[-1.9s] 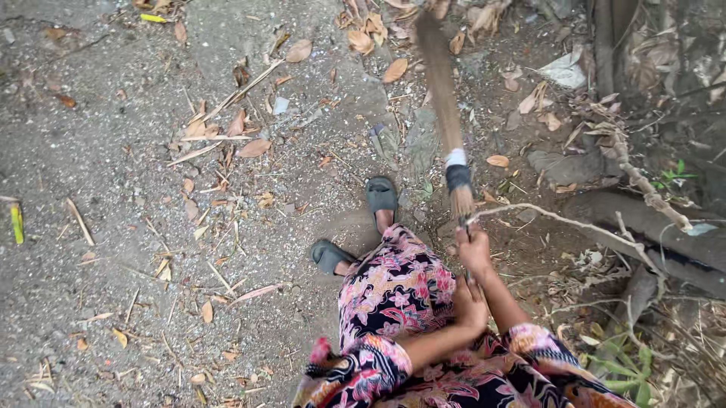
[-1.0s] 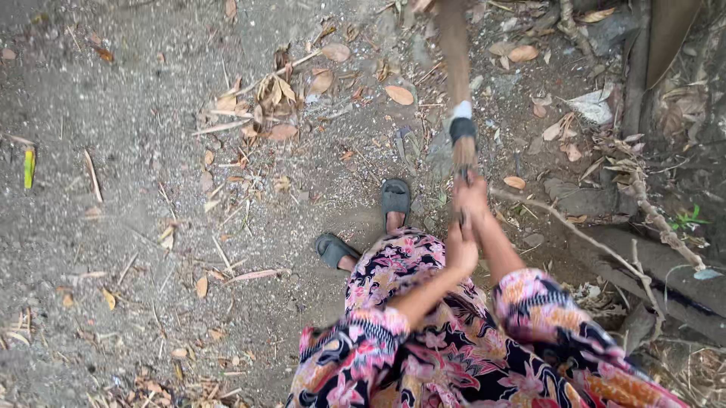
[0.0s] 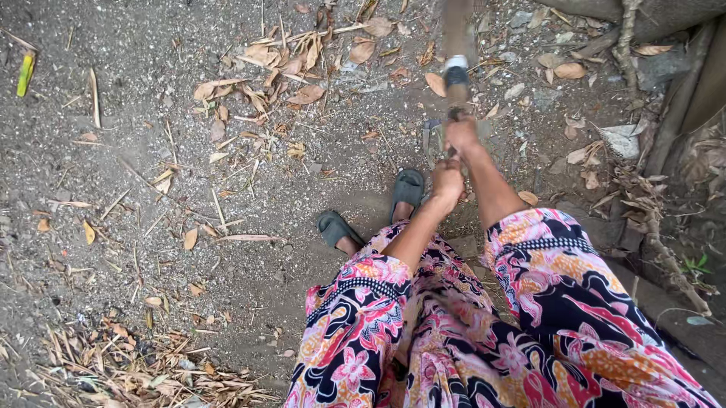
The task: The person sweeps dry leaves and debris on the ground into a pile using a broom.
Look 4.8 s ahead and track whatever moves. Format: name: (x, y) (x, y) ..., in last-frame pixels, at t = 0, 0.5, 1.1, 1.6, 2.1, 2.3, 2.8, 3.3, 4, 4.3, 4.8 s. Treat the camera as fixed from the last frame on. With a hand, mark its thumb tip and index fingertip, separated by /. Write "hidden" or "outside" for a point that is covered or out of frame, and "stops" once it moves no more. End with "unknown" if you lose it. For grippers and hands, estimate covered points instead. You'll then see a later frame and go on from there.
stick broom with taped handle: (456, 68) (403, 143) (515, 153) (530, 156) (470, 166) (420, 184) (375, 144) (266, 233) (229, 239) (221, 284) (364, 217)
left hand: (455, 155)/(463, 169) (442, 252)/(446, 256) (494, 223)/(496, 234) (490, 249)/(484, 257) (488, 271)/(488, 270) (471, 289)/(471, 284) (389, 222)/(395, 237) (339, 311)/(344, 303) (292, 282)/(306, 283) (297, 325)/(308, 320) (385, 293)/(389, 302)
right hand: (443, 120)/(444, 119) (418, 211)/(417, 207) (495, 193)/(492, 198) (497, 208)/(497, 210) (469, 217)/(469, 210) (445, 247)/(443, 243) (380, 198)/(379, 197) (319, 271)/(315, 263) (273, 263)/(271, 259) (274, 301)/(272, 297) (378, 251)/(378, 250)

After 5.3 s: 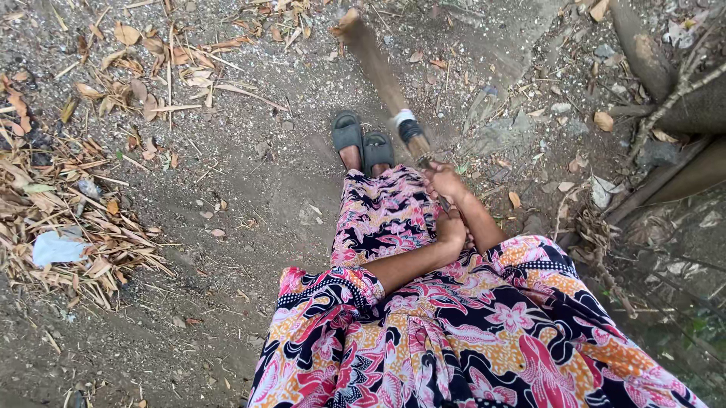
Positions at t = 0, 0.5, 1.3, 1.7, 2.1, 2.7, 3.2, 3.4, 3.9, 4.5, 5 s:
stick broom with taped handle: (405, 120) (434, 62) (284, 123) (272, 146) (169, 173) (170, 213) (251, 178) (304, 176) (199, 169) (185, 77) (92, 133)
left hand: (452, 205)/(459, 218) (443, 157)/(444, 163) (330, 208)/(336, 205) (299, 207)/(308, 210) (245, 242)/(251, 241) (218, 269)/(223, 267) (264, 255)/(269, 252) (300, 227)/(302, 213) (257, 234)/(255, 227) (230, 150)/(238, 151) (185, 168)/(195, 171)
right hand: (424, 175)/(420, 172) (433, 122)/(433, 123) (324, 174)/(322, 168) (291, 180)/(289, 184) (225, 212)/(222, 207) (217, 238)/(217, 236) (284, 213)/(281, 215) (312, 194)/(310, 196) (256, 204)/(253, 207) (214, 123)/(212, 120) (174, 153)/(171, 148)

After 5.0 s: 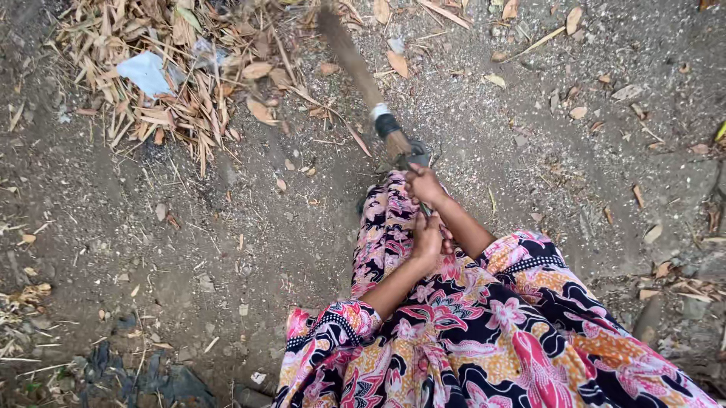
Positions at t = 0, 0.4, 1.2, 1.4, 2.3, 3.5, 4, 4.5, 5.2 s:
stick broom with taped handle: (381, 114) (546, 116) (367, 65) (363, 55) (357, 99) (317, 97) (331, 113) (314, 125) (293, 136)
left hand: (436, 214)/(438, 220) (475, 222)/(478, 219) (416, 197)/(416, 187) (380, 168)/(384, 159) (344, 161)/(342, 174) (349, 188)/(360, 204) (356, 184)/(357, 197) (327, 199)/(324, 212) (337, 204)/(348, 225)
right hand: (409, 175)/(406, 166) (515, 151)/(515, 149) (383, 127)/(380, 123) (369, 105)/(371, 101) (349, 141)/(350, 138) (352, 151)/(350, 142) (343, 152)/(342, 149) (335, 172)/(337, 173) (327, 176)/(335, 174)

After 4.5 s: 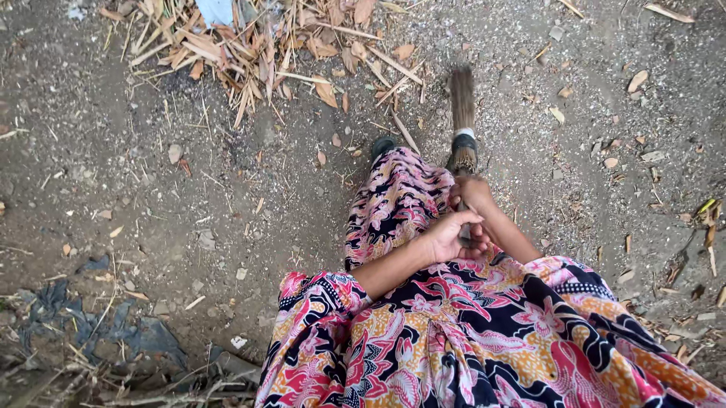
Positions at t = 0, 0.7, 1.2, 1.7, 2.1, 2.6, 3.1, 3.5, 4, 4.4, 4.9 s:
stick broom with taped handle: (464, 136) (440, 141) (413, 71) (464, 111) (396, 108) (552, 159) (585, 98) (668, 100) (668, 153) (697, 95) (651, 31)
left hand: (476, 217)/(473, 229) (511, 231)/(512, 252) (513, 212)/(523, 216) (492, 195)/(496, 206) (445, 198)/(449, 213) (506, 207)/(499, 217) (559, 178)/(547, 173) (595, 170)/(583, 167) (629, 198)/(618, 205) (645, 183)/(637, 190) (621, 140)/(609, 147)
right hand: (452, 182)/(454, 183) (472, 191)/(473, 190) (455, 128)/(455, 125) (469, 161)/(466, 163) (414, 169)/(408, 160) (511, 182)/(510, 182) (552, 145)/(551, 145) (604, 142)/(610, 141) (630, 172)/(629, 169) (635, 152)/(637, 146) (611, 96)/(607, 91)

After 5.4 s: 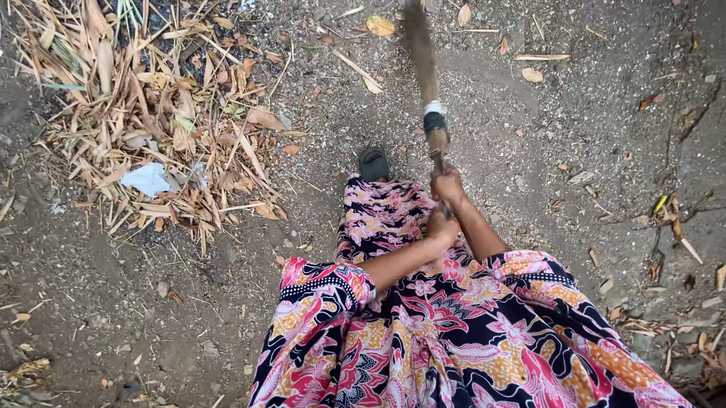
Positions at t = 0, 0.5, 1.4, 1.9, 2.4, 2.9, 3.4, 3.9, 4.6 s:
stick broom with taped handle: (433, 112) (369, 124) (340, 85) (382, 65) (358, 121) (338, 166) (518, 96) (552, 49) outside
left hand: (450, 223)/(450, 205) (439, 208)/(438, 208) (413, 156)/(412, 151) (414, 153)/(416, 156) (428, 205)/(428, 203) (439, 229)/(443, 233) (490, 184)/(488, 191) (567, 165)/(559, 169) (603, 83)/(604, 91)
right hand: (434, 177)/(431, 172) (401, 178)/(395, 165) (376, 140)/(370, 132) (393, 122)/(390, 118) (388, 176)/(386, 172) (385, 207)/(377, 194) (487, 140)/(487, 142) (540, 123)/(538, 119) (582, 56)/(579, 49)

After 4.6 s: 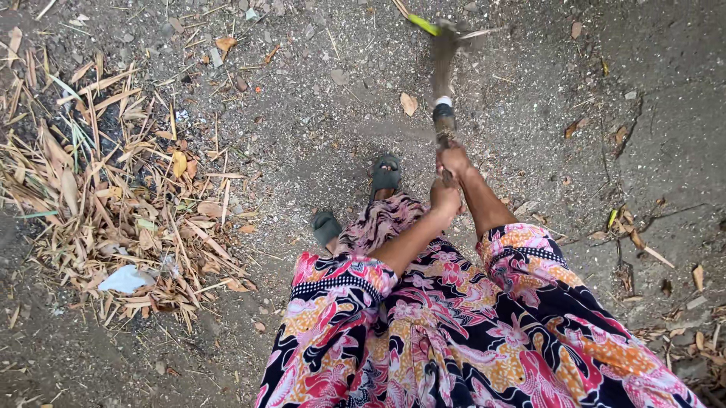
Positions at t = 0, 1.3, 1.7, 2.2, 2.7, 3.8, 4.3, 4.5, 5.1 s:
stick broom with taped handle: (444, 104) (413, 139) (338, 132) (392, 59) outside outside outside outside outside
left hand: (454, 180)/(457, 185) (447, 228)/(451, 234) (422, 218)/(423, 224) (420, 155)/(413, 148) (527, 10)/(525, 22) outside/(614, 7) outside outside outside
right hand: (438, 152)/(434, 146) (426, 195)/(423, 195) (383, 186)/(380, 186) (406, 127)/(408, 123) outside outside outside outside outside

